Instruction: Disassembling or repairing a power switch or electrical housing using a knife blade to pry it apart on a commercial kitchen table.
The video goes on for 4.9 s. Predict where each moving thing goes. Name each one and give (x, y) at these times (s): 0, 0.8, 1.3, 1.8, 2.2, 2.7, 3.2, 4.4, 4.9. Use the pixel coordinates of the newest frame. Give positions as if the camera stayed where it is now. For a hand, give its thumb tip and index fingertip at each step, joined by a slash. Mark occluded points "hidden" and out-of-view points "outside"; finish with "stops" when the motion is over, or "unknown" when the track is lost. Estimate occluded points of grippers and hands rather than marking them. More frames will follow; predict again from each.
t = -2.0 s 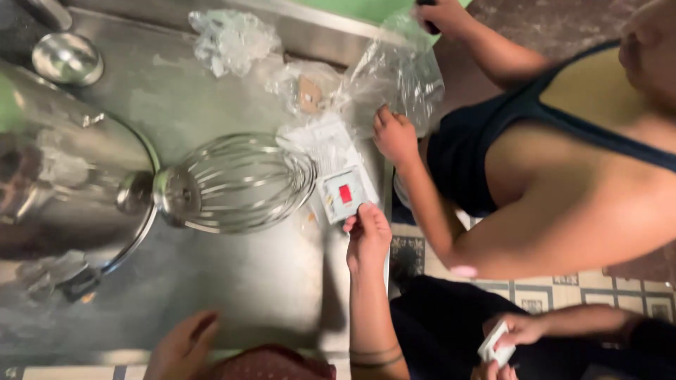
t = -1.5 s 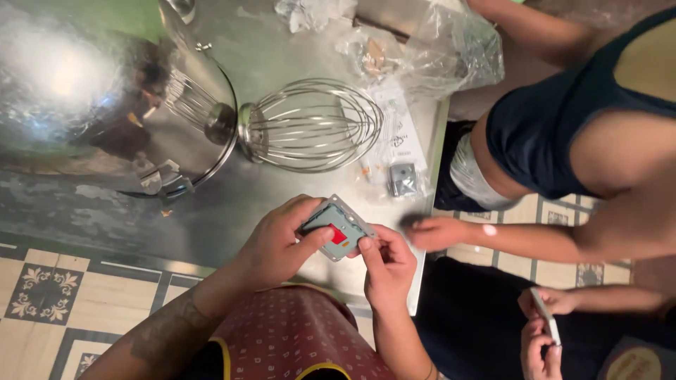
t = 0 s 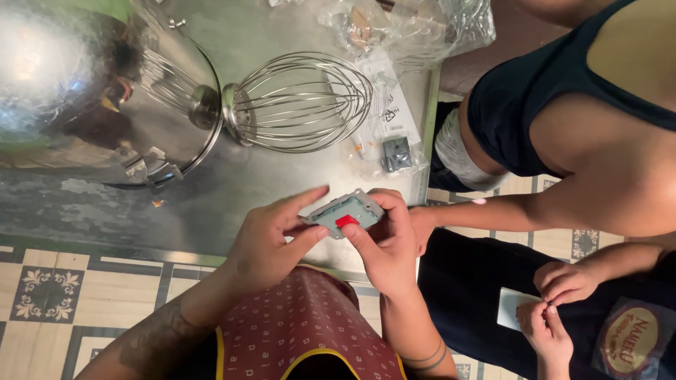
grey switch plate with red rocker: (344, 215) (343, 213) (339, 221) (300, 212) (286, 194) (132, 253) (133, 248) (224, 166) (206, 162)
black-handled kitchen knife: hidden hidden hidden hidden hidden hidden (461, 15) hidden (359, 221)
left hand: (322, 234)/(325, 192) (325, 226)/(337, 199) (324, 229)/(338, 202) (303, 218)/(306, 196) (279, 187)/(294, 171) (111, 246)/(163, 192) (109, 240)/(173, 201) (161, 134)/(220, 98) (134, 140)/(222, 99)
right hand: (344, 228)/(362, 199) (354, 230)/(360, 189) (345, 238)/(357, 195) (323, 233)/(332, 195) (477, 51)/(478, 38) outside (439, 60)/(447, 72) unknown

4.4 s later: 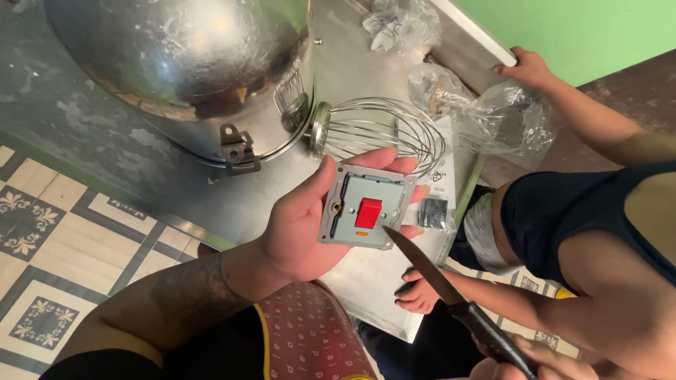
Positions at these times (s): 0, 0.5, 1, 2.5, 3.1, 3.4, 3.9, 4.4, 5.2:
grey switch plate with red rocker: (367, 207) (363, 201) (365, 197) (384, 214) (397, 225) (400, 230) (401, 230) (396, 216) (395, 203)
black-handled kitchen knife: hidden (429, 287) (431, 266) (430, 284) (438, 297) (450, 298) (430, 290) (465, 290) (477, 287)
tiny metal screw: (384, 216) hidden hidden hidden hidden hidden hidden hidden (415, 207)
left hand: (326, 158)/(390, 152) (325, 162)/(389, 153) (329, 154)/(382, 145) (357, 164)/(405, 174) (382, 181)/(425, 191) (384, 181)/(425, 193) (385, 182)/(423, 194) (369, 173)/(413, 183) (352, 173)/(409, 163)

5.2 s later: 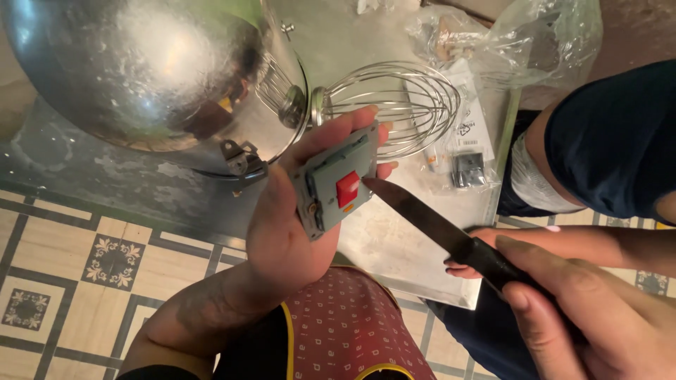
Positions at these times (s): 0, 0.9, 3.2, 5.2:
grey switch plate with red rocker: (338, 182) (351, 185) (342, 174) (358, 183)
left hand: (272, 164)/(346, 132) (277, 176)/(350, 137) (284, 139)/(343, 113) (309, 142)/(364, 126)
right hand: (511, 274)/(504, 240) (502, 288)/(480, 253) unknown

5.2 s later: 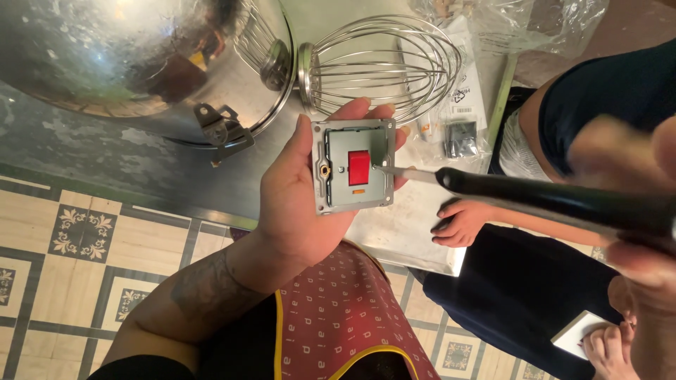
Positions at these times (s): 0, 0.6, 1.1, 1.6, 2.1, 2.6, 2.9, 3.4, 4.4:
grey switch plate with red rocker: (355, 166) (357, 170) (362, 168) (348, 166) (350, 162) (344, 166) (349, 180) (348, 201) (355, 243)
black-handled kitchen knife: hidden (434, 183) (480, 171) (500, 158) (514, 168) (572, 211) (459, 296) (401, 291) hidden
tiny metal screw: hidden (375, 169) (387, 170) (402, 161) (410, 164) (361, 169) (367, 185) (371, 206) hidden
left hand: (301, 118)/(363, 102) (305, 117)/(366, 108) (311, 120)/(370, 104) (291, 119)/(353, 100) (296, 122)/(357, 98) (291, 118)/(352, 101) (299, 129)/(363, 116) (300, 157)/(358, 149) (325, 169)/(391, 199)

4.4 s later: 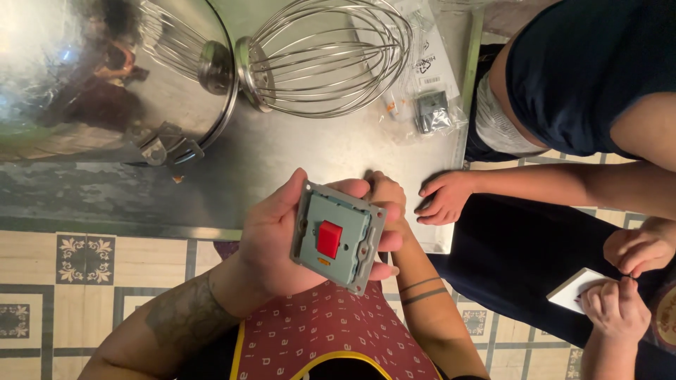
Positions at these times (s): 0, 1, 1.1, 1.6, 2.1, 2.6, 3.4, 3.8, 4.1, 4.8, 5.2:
grey switch plate with red rocker: (337, 236) (320, 211) (316, 204) (280, 186) (297, 194) (285, 188) (312, 186) (323, 193) (325, 214) (300, 192) (298, 188)
black-handled kitchen knife: hidden (385, 256) (381, 261) (432, 222) (373, 265) (381, 273) (380, 275) (395, 257) (372, 242) (399, 275) (397, 273)
left hand: (295, 167)/(366, 185) (281, 161)/(350, 166) (280, 156)/(351, 165) (220, 138)/(300, 135) (250, 160)/(325, 146) (243, 190)/(313, 168) (269, 164)/(324, 166) (282, 156)/(341, 171) (312, 159)/(359, 181) (239, 178)/(318, 153) (247, 194)/(317, 153)
right hand: (610, 275)/(609, 277) (397, 252)/(396, 254) (396, 270)/(391, 263) (428, 233)/(428, 225) (392, 294)/(379, 236) (406, 314)/(384, 251) (409, 319)/(381, 249) (394, 327)/(383, 252) (441, 283)/(442, 269) (425, 306)/(401, 256) (413, 303)/(398, 249)

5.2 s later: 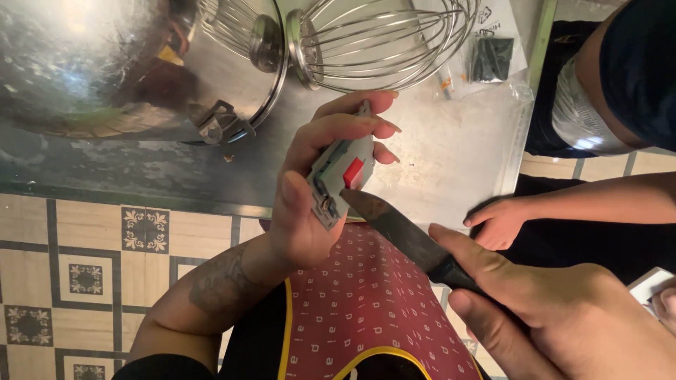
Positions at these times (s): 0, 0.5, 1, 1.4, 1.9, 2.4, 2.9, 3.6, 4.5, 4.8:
grey switch plate with red rocker: (342, 172) (359, 193) (324, 171) (323, 178) (321, 190) (362, 186) (308, 165) (304, 198) (295, 157) (293, 160)
black-handled kitchen knife: (444, 268) (431, 238) (455, 273) (444, 284) (435, 288) (434, 240) (455, 268) (451, 282) (451, 254) (460, 233)
left hand: (286, 178)/(365, 131) (322, 123)/(392, 143) (243, 168)/(343, 119) (245, 229)/(333, 134) (254, 271)/(334, 168) (317, 111)/(392, 132) (228, 176)/(320, 112) (268, 295)/(333, 174) (217, 154)/(291, 103) (216, 174)/(290, 108)
right hand: (462, 304)/(446, 241) (490, 275)/(433, 237) (485, 306)/(465, 238) (469, 315)/(435, 274) (458, 326)/(426, 261) (468, 325)/(449, 242) (473, 301)/(445, 240) (465, 308)/(426, 269) (492, 276)/(479, 212) (515, 260)/(490, 204)

